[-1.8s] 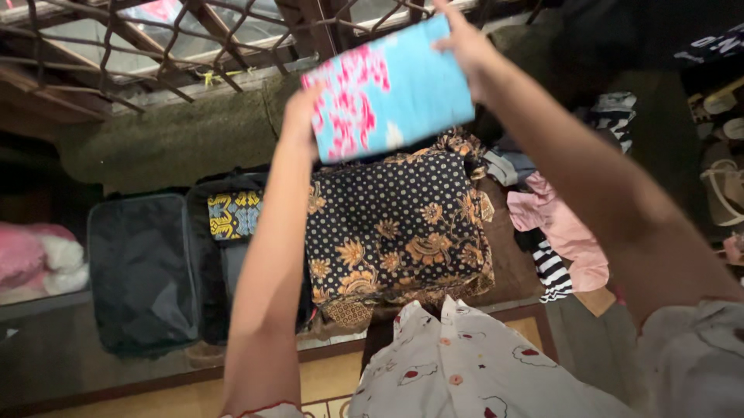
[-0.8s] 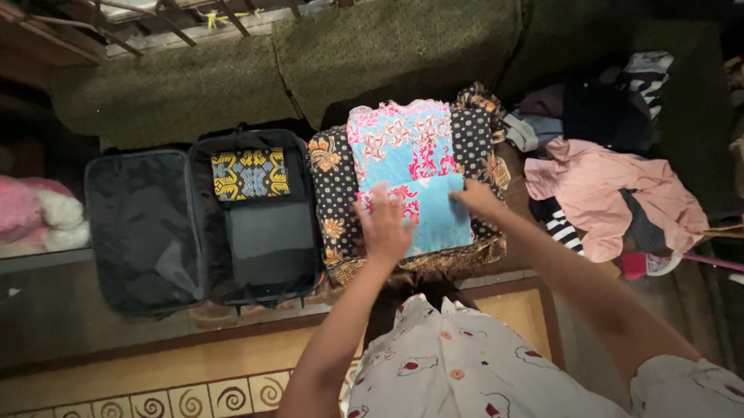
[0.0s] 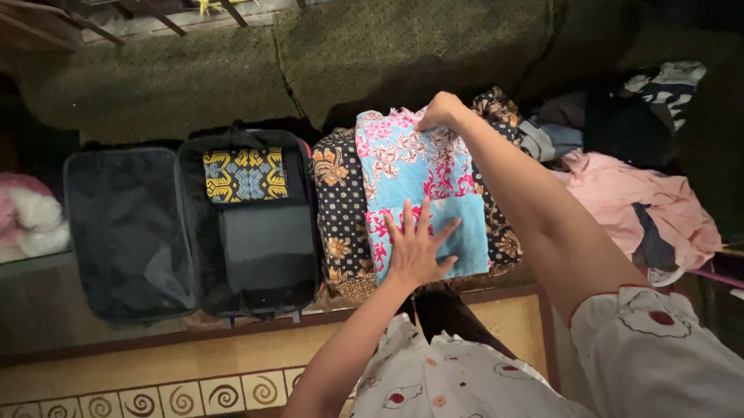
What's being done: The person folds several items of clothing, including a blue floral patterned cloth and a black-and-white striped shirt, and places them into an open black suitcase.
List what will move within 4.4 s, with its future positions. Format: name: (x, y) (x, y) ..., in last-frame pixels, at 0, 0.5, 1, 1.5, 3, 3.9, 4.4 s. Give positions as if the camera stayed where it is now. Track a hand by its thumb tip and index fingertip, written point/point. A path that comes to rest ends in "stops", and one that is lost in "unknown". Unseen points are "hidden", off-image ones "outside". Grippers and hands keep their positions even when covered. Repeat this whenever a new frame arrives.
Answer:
blue floral patterned cloth: (418, 189) (419, 189) (417, 192) (417, 189) (415, 193) (428, 204) (429, 209)
left hand: (455, 257)/(456, 215) (454, 253)/(452, 208) (462, 242)/(442, 190) (462, 243)/(442, 193) (459, 236)/(441, 191) (384, 225)/(372, 219) (385, 235)/(394, 224)
right hand: (417, 130)/(432, 124) (436, 118)/(447, 118) (459, 137)/(456, 121) (445, 116)/(446, 108) (431, 105)/(445, 98) (459, 211)/(459, 193) (480, 233)/(460, 212)

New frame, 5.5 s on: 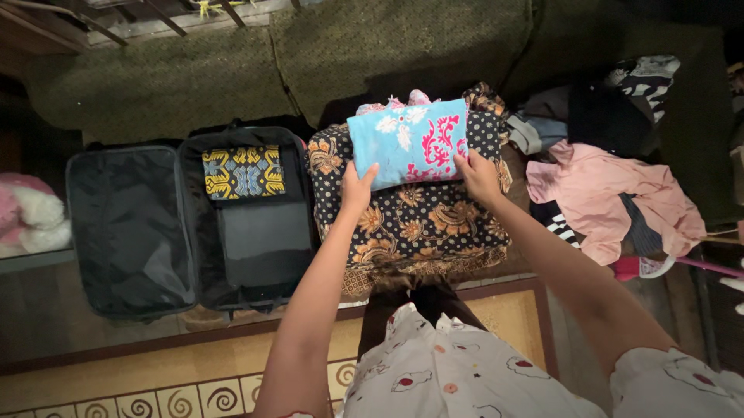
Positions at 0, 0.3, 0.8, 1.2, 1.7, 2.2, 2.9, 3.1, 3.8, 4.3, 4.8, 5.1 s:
blue floral patterned cloth: (409, 142) (412, 143) (412, 161) (409, 157) (407, 156) (407, 169) (406, 167) (406, 143) (416, 188) (414, 180) stops
left hand: (376, 167)/(366, 164) (377, 164)/(368, 163) (378, 194)/(373, 196) (385, 179)/(366, 159) (410, 182)/(389, 145) (374, 173)/(346, 151) (358, 149)/(367, 154) (353, 125)/(366, 124) (376, 202)/(361, 206) (444, 229)/(453, 198) stops
right hand: (458, 156)/(461, 164) (471, 155)/(471, 166) (470, 182)/(472, 183) (456, 167)/(463, 140) (410, 179)/(415, 144) (442, 165)/(464, 142) (449, 128)/(444, 146) (455, 98)/(451, 110) (462, 182)/(465, 172) (428, 140)/(430, 121) (424, 98)/(426, 92) (395, 128)/(407, 121)

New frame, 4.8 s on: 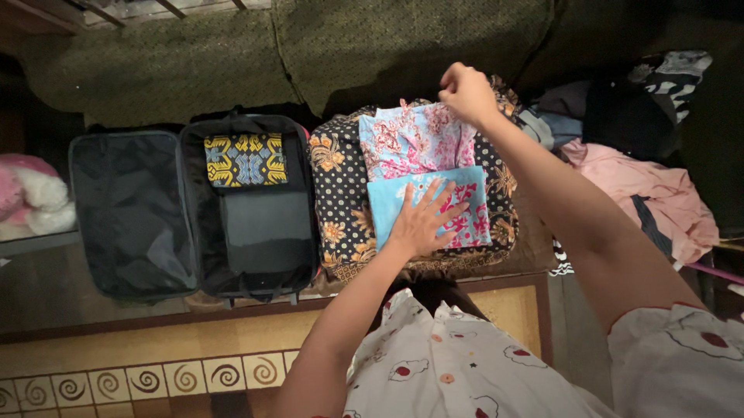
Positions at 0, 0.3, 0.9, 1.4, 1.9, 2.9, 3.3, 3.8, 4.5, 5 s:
blue floral patterned cloth: (423, 176) (422, 175) (422, 176) (422, 176) (422, 176) (423, 175) (430, 183) (436, 181) (423, 126) (422, 133)
left hand: (455, 233)/(467, 203) (454, 233)/(466, 201) (452, 234)/(465, 202) (452, 234)/(464, 203) (452, 236)/(464, 204) (455, 232)/(466, 201) (373, 207)/(401, 189) (389, 186)/(388, 173) (381, 150)/(375, 162) (372, 174)/(361, 178)
right hand: (443, 94)/(445, 88) (411, 123)/(423, 116) (414, 116)/(415, 101) (461, 132)/(478, 131) (439, 100)/(437, 102) (474, 114)/(464, 111) (504, 200)/(466, 182) (479, 174)/(480, 155) (475, 134)/(477, 137) (486, 144)/(490, 141)

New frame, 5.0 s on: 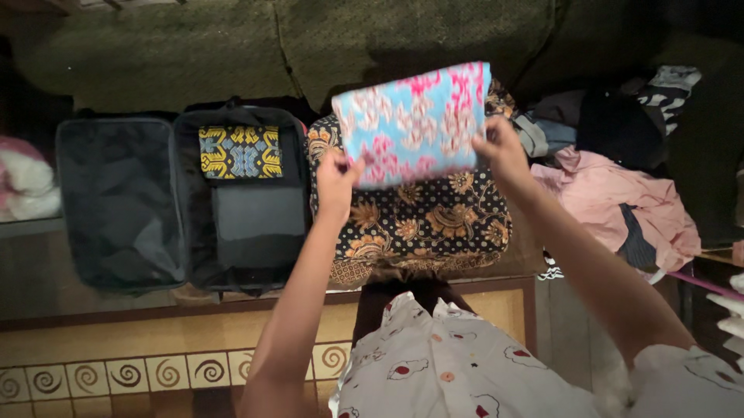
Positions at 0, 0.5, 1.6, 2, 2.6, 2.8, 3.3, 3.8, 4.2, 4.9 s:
blue floral patterned cloth: (413, 125) (400, 174) (399, 165) (399, 183) (261, 225) (220, 224) (197, 201) (201, 172) (202, 170) (188, 162)
left hand: (362, 165)/(351, 168) (376, 187)/(357, 167) (364, 159)/(352, 169) (356, 173)/(350, 177) (242, 206)/(235, 209) (209, 206)/(200, 205) (194, 198)/(186, 189) (207, 181)/(199, 170) (207, 179)/(199, 169) (231, 196)/(219, 169)
right hand: (475, 139)/(478, 136) (434, 170)/(445, 140) (439, 148)/(465, 137) (437, 149)/(429, 157) (299, 195)/(296, 184) (260, 196)/(259, 190) (258, 185)/(258, 182) (273, 174)/(276, 164) (273, 180)/(276, 163) (260, 183)/(254, 155)

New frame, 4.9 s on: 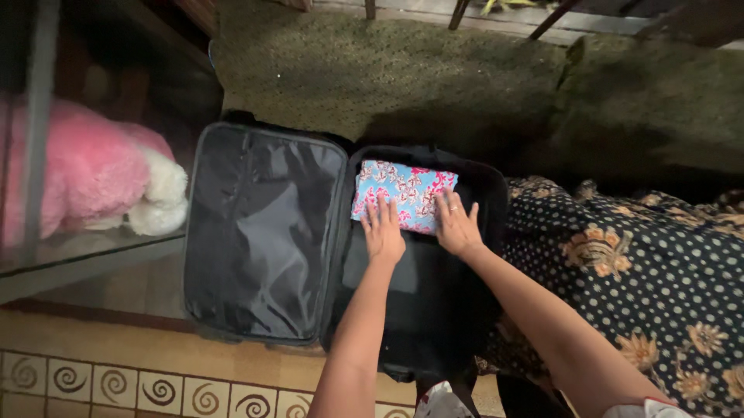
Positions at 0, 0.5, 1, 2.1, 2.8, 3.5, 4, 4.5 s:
left hand: (396, 233)/(391, 200) (448, 281)/(444, 253) (540, 280)/(542, 264) (579, 285)/(579, 257) (570, 294)/(570, 268) (567, 290)/(570, 262) (579, 286)/(576, 254) outside
right hand: (438, 225)/(440, 192) (487, 256)/(489, 235) (594, 289)/(600, 274) (685, 305)/(689, 291) (708, 237)/(706, 219) outside outside outside

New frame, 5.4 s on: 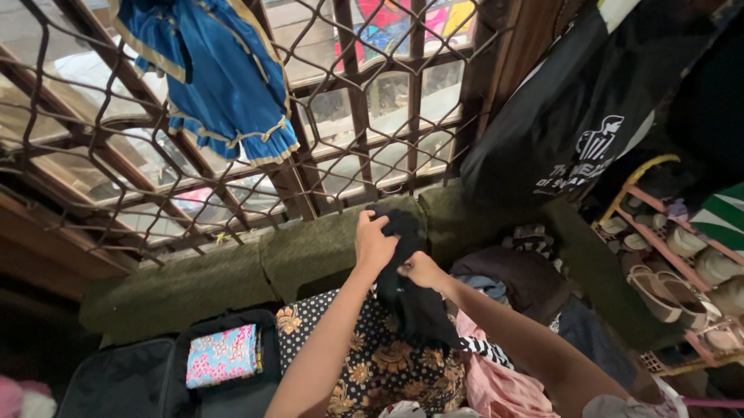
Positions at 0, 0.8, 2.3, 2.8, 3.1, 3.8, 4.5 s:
black shirt with striped sleeves: (413, 284) (407, 294) (365, 212) (318, 229) (313, 240) (308, 247) (312, 250)
left hand: (395, 235)/(387, 221) (388, 249)/(383, 240) (260, 184)/(259, 177) (157, 198)/(166, 200) (146, 227)/(153, 233) (178, 270)/(182, 258) (188, 252)/(189, 250)
right hand: (397, 268)/(398, 256) (394, 269)/(391, 258) (456, 179)/(456, 159) (422, 177)/(416, 159) (409, 178)/(407, 154) (388, 191)/(389, 176) (392, 180)/(396, 174)

